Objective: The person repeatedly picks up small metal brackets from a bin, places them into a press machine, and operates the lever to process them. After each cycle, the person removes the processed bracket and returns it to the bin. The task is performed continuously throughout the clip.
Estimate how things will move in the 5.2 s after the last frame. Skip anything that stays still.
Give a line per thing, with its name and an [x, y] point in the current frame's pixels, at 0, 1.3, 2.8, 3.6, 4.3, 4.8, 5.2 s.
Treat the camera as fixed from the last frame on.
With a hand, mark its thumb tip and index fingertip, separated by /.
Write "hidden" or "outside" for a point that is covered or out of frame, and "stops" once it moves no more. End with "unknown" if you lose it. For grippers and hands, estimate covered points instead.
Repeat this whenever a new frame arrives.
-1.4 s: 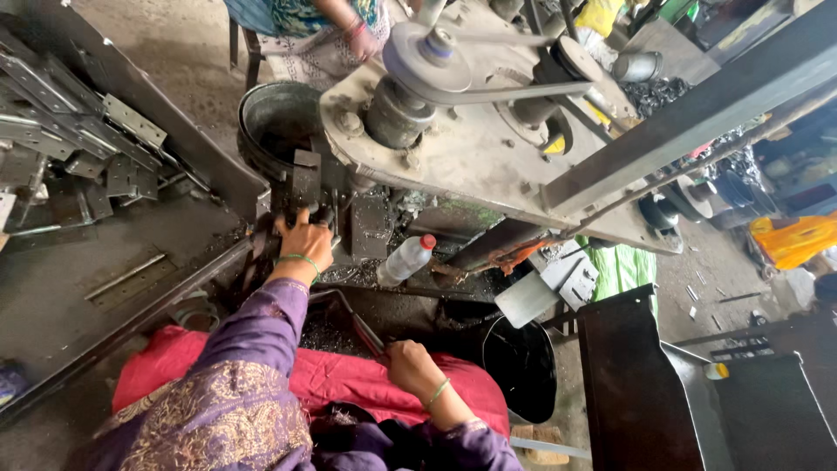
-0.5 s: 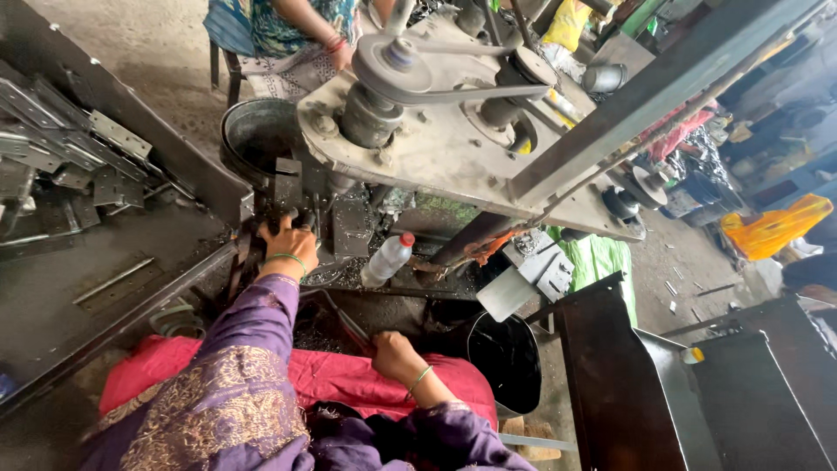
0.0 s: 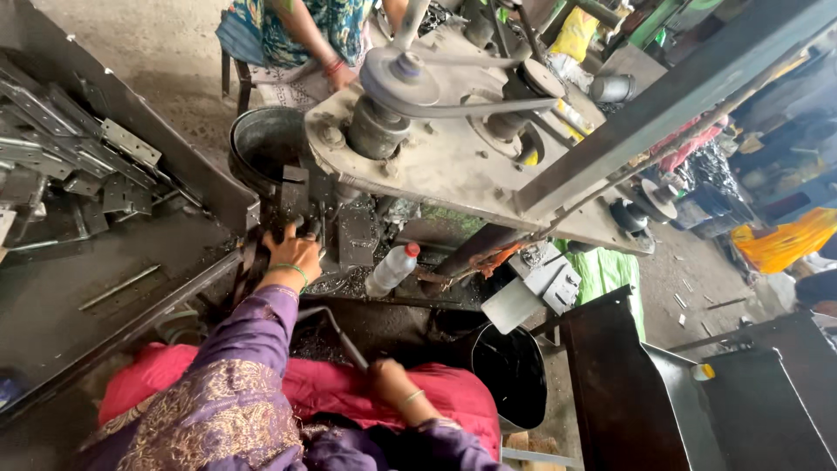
bent metal press lever: [345, 343] [361, 314] [363, 321] [353, 344] [357, 348] [357, 335] [364, 308]
metal hinge bracket: [310, 225] [315, 228] [317, 215] [315, 215] [322, 213] [312, 217] [242, 266]
left hand: [307, 263]/[318, 253] [315, 264]/[316, 260] [316, 241]/[318, 246] [317, 241]/[320, 248] [322, 240]/[326, 243] [324, 243]/[326, 242] [246, 284]/[247, 265]
right hand: [362, 384]/[369, 382] [382, 326]/[388, 327] [381, 335]/[386, 333] [367, 375]/[381, 377] [378, 381]/[386, 382] [384, 363]/[386, 365] [393, 319]/[396, 313]

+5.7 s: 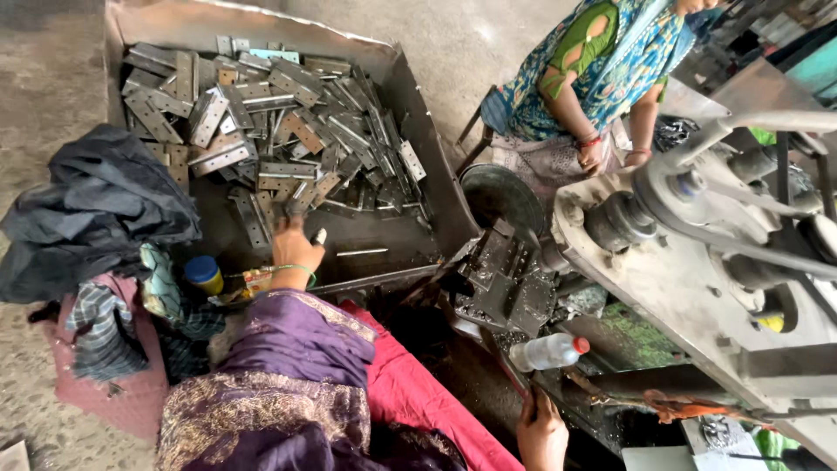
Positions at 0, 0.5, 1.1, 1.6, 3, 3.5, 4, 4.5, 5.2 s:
bent metal press lever: [507, 366] [498, 368] [490, 359] [491, 360] [507, 376] stops
metal hinge bracket: [292, 204] [303, 204] [352, 258] [407, 363] [403, 358] [457, 298] [502, 310] [517, 294] [523, 293]
left hand: [318, 243]/[298, 212] [298, 233]/[291, 227] [337, 261]/[335, 254] [400, 354]/[406, 345] [410, 352]/[410, 354] [436, 292]/[435, 280] [474, 317]/[494, 308] [503, 315]/[510, 303] [505, 314]/[514, 302]
right hand: [528, 394]/[534, 385] [515, 390]/[524, 381] [513, 388]/[520, 378] [506, 384]/[515, 379] [509, 396]/[518, 401] [515, 396]/[524, 401] stops

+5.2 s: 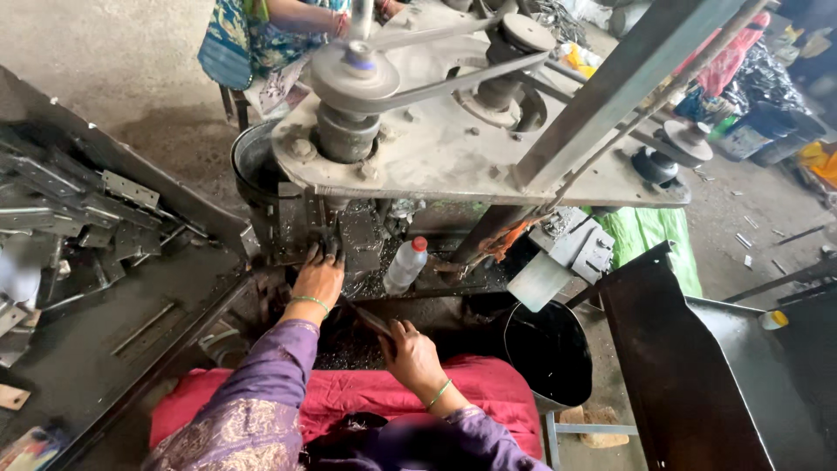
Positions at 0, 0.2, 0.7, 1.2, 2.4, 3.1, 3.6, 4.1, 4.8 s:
bent metal press lever: [370, 319] [370, 322] [371, 325] [370, 320] [376, 333] [371, 356] [369, 357] [370, 355] [373, 343]
metal hinge bracket: [327, 242] [320, 264] [323, 257] [312, 259] [309, 256] [309, 243] [310, 228] [310, 219] [321, 286]
left hand: [337, 266]/[340, 250] [332, 286]/[338, 280] [337, 291]/[337, 282] [325, 296]/[321, 274] [320, 285]/[322, 291] [318, 272]/[322, 271] [315, 259]/[315, 255] [313, 244]/[316, 244] [299, 318]/[316, 282]
right hand: [382, 337]/[392, 322] [381, 340]/[390, 326] [384, 343]/[395, 326] [385, 336]/[392, 323] [400, 356]/[405, 347] [392, 389]/[402, 391] [391, 390]/[399, 390] [395, 391]/[402, 390] [391, 363]/[405, 365]

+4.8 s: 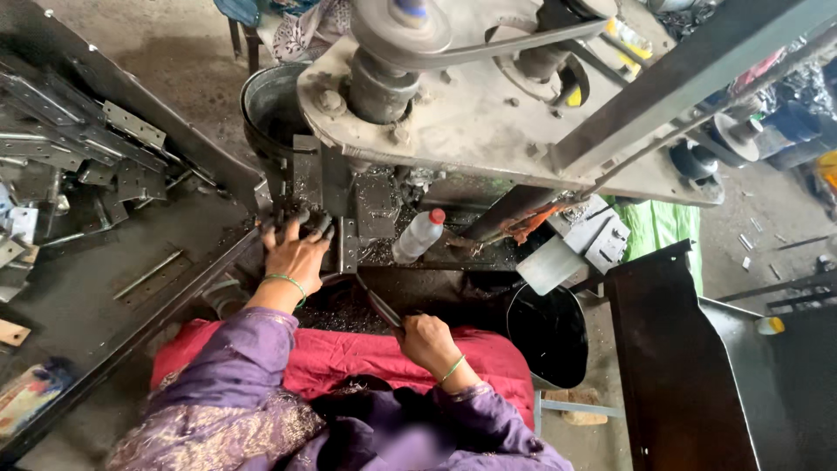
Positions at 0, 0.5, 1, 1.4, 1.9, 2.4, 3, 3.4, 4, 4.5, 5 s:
bent metal press lever: [381, 306] [371, 309] [366, 306] [383, 303] [388, 310] [391, 292] [380, 312] [379, 304] [381, 310] stops
metal hinge bracket: [335, 243] [320, 255] [319, 271] [315, 248] [344, 215] [339, 214] [337, 207] [340, 207] [333, 217] [336, 207] [333, 213]
left hand: [310, 274]/[330, 239] [314, 265]/[312, 254] [313, 277]/[305, 262] [313, 260]/[304, 244] [354, 258]/[355, 249] [339, 247]/[340, 244] [343, 239]/[343, 244] [347, 237]/[347, 244] [344, 249]/[348, 251] [345, 239]/[345, 246] [338, 247]/[339, 252]
right hand: [397, 328]/[409, 331] [385, 337]/[397, 339] [378, 335]/[393, 337] [395, 329]/[410, 331] [401, 330]/[416, 331] [409, 309]/[416, 300] [398, 344]/[410, 345] [401, 332]/[412, 334] [397, 334]/[408, 335] [404, 336]/[406, 325] [399, 336]/[406, 327]

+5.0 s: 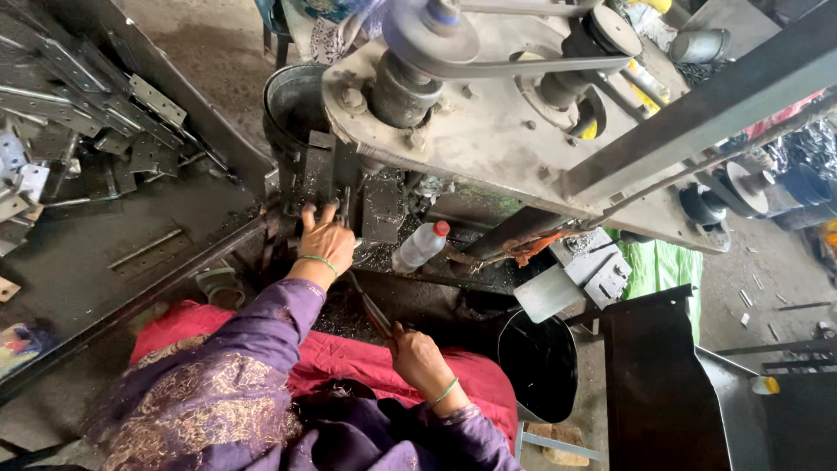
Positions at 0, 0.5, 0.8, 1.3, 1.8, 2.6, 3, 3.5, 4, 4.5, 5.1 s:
metal hinge bracket: [340, 208] [342, 201] [340, 202] [341, 201] [342, 191] [341, 183] [338, 181] stops
left hand: [341, 242]/[341, 247] [345, 231]/[345, 239] [339, 235]/[340, 240] [340, 233]/[343, 239] [348, 224]/[345, 226] [336, 213]/[337, 210] [335, 214]/[338, 215] [339, 208]/[341, 212] [337, 210]/[340, 216] [333, 221]/[333, 216] [340, 211]/[341, 203]
right hand: [390, 338]/[398, 330] [392, 339]/[397, 327] [391, 339]/[396, 329] [391, 338]/[397, 330] [388, 352]/[390, 356] [394, 341]/[401, 341] [384, 350]/[394, 354] [386, 354]/[394, 350] [387, 356]/[393, 355] [399, 329]/[407, 330] [386, 361]/[393, 359]

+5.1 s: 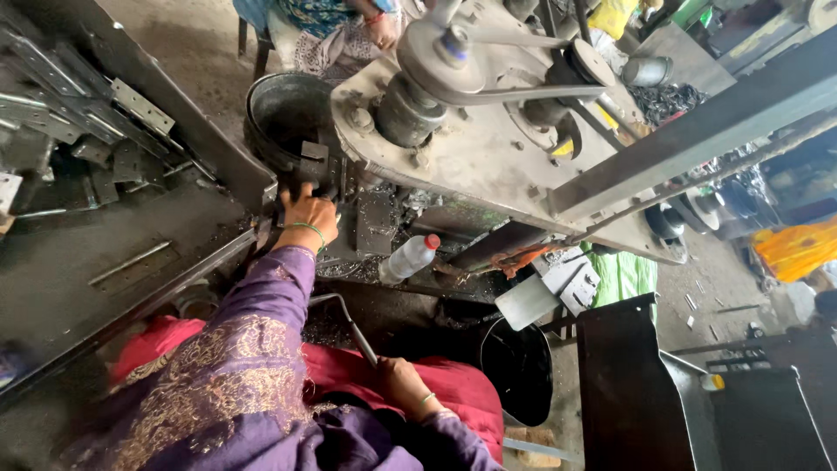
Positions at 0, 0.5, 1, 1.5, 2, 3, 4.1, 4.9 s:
bent metal press lever: [357, 335] [372, 303] [385, 300] [383, 309] [378, 309] [382, 308] [389, 302] [368, 320]
metal hinge bracket: [328, 191] [222, 250] outside outside hidden hidden hidden hidden
metal hinge bracket: hidden outside outside outside outside [332, 254] [345, 222] [345, 205]
left hand: [328, 223]/[328, 214] [217, 267]/[215, 242] [131, 257]/[95, 215] [31, 275]/[18, 269] [26, 252]/outside [315, 273]/[330, 245] [334, 257]/[332, 252] [336, 244]/[334, 241]
right hand: [371, 374]/[377, 373] [395, 324]/[399, 311] [407, 318]/[409, 304] [401, 316]/[408, 300] [397, 321]/[405, 304] [397, 333]/[406, 319] [405, 317]/[411, 305] [386, 355]/[397, 359]

